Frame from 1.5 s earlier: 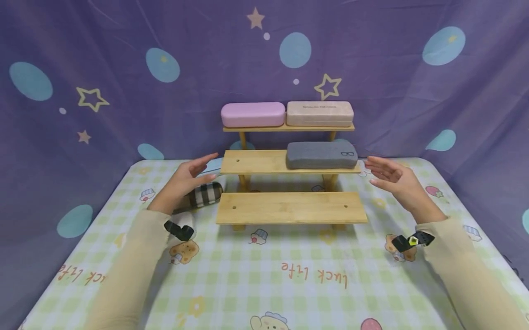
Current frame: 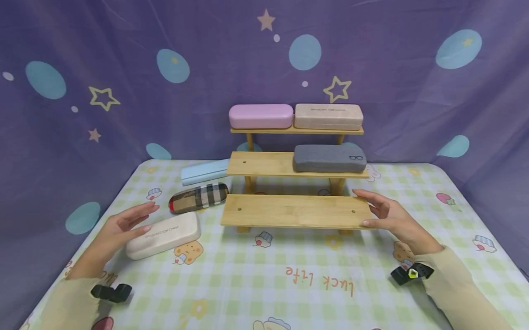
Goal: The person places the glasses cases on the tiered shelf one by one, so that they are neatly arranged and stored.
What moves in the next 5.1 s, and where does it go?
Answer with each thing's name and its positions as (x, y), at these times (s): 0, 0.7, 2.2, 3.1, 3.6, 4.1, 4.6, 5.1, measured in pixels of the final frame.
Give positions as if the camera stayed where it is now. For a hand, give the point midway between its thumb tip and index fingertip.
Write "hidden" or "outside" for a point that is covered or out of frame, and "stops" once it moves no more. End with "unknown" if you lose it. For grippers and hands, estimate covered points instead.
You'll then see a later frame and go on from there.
white glasses case: (163, 235) (163, 235) (161, 235) (166, 206) (183, 184) (213, 169) (238, 158) (253, 157)
left hand: (146, 215) (142, 229) (143, 236) (146, 207) (162, 185) (193, 168) (217, 158) (233, 156)

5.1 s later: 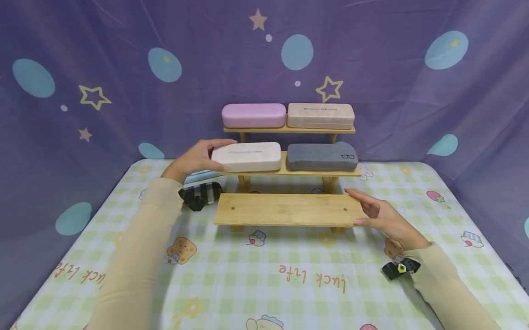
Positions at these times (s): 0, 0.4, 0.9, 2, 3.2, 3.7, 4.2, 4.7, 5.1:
left hand: (226, 156) (232, 157) (232, 154) (184, 166) (167, 190) (172, 193) (176, 196) stops

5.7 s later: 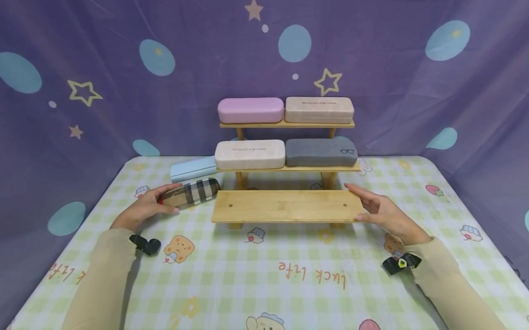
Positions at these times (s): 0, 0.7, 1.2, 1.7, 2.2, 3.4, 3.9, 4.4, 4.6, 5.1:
plaid glasses case: (189, 192) (189, 193) (186, 191) (177, 183) (172, 180) (197, 185) (228, 190) (258, 192) (268, 194) (299, 197)
left hand: (174, 196) (174, 197) (171, 194) (161, 186) (153, 183) (178, 186) (209, 191) (239, 192) (249, 193) (279, 197)

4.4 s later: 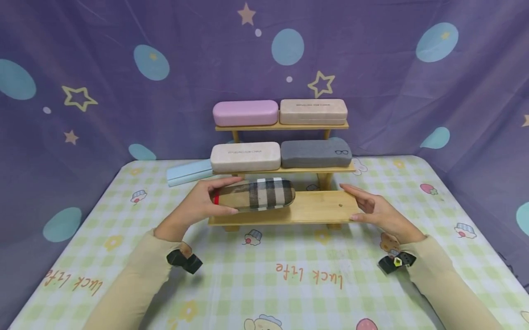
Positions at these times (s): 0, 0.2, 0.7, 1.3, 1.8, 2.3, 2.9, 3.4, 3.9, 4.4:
plaid glasses case: (254, 194) (264, 196) (294, 198) (315, 200) stops
left hand: (235, 194) (244, 195) (274, 198) (296, 200) (299, 199) (300, 198) (284, 196) (241, 186) (195, 162) (180, 158)

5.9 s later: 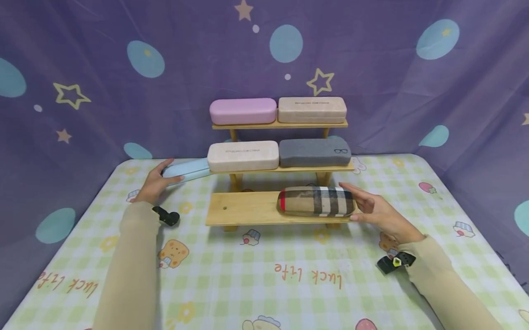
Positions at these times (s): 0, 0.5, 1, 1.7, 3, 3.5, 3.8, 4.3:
light blue glasses case: (188, 170) (190, 171) (189, 176) (166, 182) (187, 198) (213, 201) (226, 201) (239, 203)
left hand: (171, 168) (174, 175) (171, 180) (144, 186) (163, 200) (188, 201) (203, 201) (216, 202)

